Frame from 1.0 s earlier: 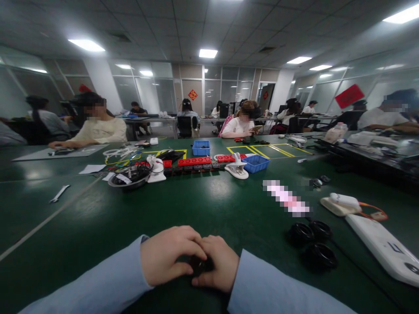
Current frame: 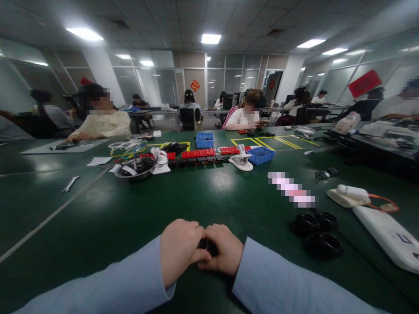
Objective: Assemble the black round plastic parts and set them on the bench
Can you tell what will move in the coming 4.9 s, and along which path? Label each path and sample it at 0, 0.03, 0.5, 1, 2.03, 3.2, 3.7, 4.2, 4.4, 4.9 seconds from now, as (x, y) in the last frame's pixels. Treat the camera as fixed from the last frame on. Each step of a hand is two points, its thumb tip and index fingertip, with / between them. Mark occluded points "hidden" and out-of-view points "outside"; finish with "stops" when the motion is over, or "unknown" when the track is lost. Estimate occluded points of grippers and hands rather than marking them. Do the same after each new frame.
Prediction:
left hand: (208, 257)/(199, 244) (209, 257)/(199, 244) (216, 251)/(198, 242) (198, 262)/(212, 247) (207, 261)/(201, 242) unknown

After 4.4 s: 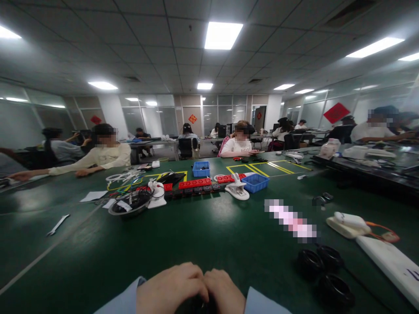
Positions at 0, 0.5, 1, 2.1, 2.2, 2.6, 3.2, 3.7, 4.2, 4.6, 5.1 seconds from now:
black round threaded plastic body: (198, 307) (202, 308) (201, 306) (188, 310) (189, 310) (187, 308) (195, 297) (191, 299) (188, 303) (192, 305) (190, 303)
black round plastic cap nut: hidden hidden (202, 301) (193, 308) (194, 308) (193, 307) (198, 291) (198, 297) (197, 301) (195, 305) (195, 298)
left hand: outside/(207, 305) outside/(208, 301) outside/(197, 287) outside/(199, 304) outside/(198, 307) outside/(193, 306) outside/(201, 287) (198, 307)/(196, 295) outside/(200, 299) outside/(203, 291) (195, 313)/(201, 296)
right hand: outside/(199, 299) outside/(197, 298) outside/(194, 285) outside/(183, 312) outside outside (185, 313)/(190, 278) (202, 305)/(188, 298) outside outside/(184, 301) (195, 305)/(192, 300)

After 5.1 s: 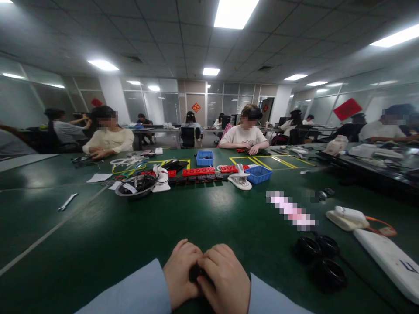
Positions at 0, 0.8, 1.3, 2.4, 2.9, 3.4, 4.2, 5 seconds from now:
left hand: (199, 284)/(204, 270) (208, 293)/(206, 274) stops
right hand: (201, 276)/(198, 273) (201, 282)/(197, 298) (203, 281)/(197, 261) (212, 295)/(198, 290) (208, 282)/(196, 270) (203, 280)/(202, 270) (210, 294)/(197, 297) (199, 280)/(199, 257)

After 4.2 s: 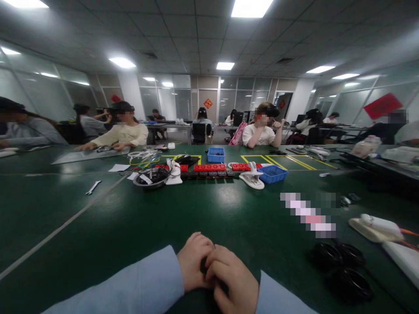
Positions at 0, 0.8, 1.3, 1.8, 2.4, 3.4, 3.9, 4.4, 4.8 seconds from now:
left hand: (216, 285)/(212, 266) (217, 284)/(217, 261) (211, 281)/(213, 267) (210, 275)/(212, 269) (218, 282)/(216, 263) (215, 281)/(213, 267) (217, 283)/(217, 261) (212, 282)/(214, 265) (212, 281)/(213, 265)
right hand: (221, 286)/(209, 287) (211, 271)/(211, 250) (213, 265)/(209, 267) (203, 270)/(200, 280) (209, 269)/(212, 249) (216, 278)/(208, 293) (219, 277)/(203, 273) (215, 273)/(211, 263) (218, 277)/(208, 270)

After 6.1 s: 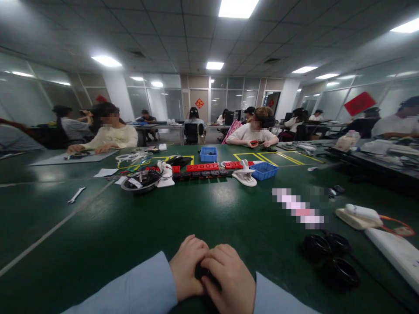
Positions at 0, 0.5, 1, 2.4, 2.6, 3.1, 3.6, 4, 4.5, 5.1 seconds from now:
black round plastic cap nut: (208, 271) (209, 271) (211, 271) hidden hidden (212, 270) (210, 271) (211, 270) (213, 269) (215, 268)
left hand: (208, 287)/(211, 267) (207, 285)/(211, 268) (211, 287)/(213, 265) (210, 290)/(212, 269) (211, 286)/(213, 265) (214, 291)/(210, 268) (208, 290)/(208, 271) (212, 296)/(211, 269) (208, 285)/(212, 270) (213, 290)/(211, 268)
right hand: (207, 276)/(200, 275) (213, 295)/(203, 307) (207, 282)/(199, 267) (205, 289)/(197, 296) (207, 285)/(194, 289) (199, 286)/(208, 262) (214, 282)/(207, 272) (217, 294)/(203, 287) (198, 287)/(201, 300) (204, 279)/(210, 263)

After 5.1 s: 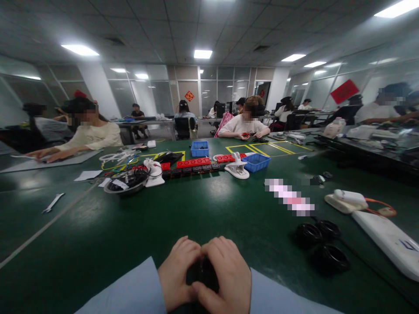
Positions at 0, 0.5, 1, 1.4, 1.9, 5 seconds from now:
black round plastic cap nut: (206, 270) (205, 269) (209, 256) (233, 228) (246, 254) (246, 258)
left hand: (206, 291)/(203, 268) (201, 288)/(203, 267) (208, 291)/(206, 264) (206, 290)/(201, 268) (206, 290)/(202, 269) outside/(202, 245)
right hand: (194, 283)/(200, 265) (196, 282)/(205, 268) (209, 263)/(201, 243) (229, 230)/(235, 216) (245, 256)/(240, 233) unknown

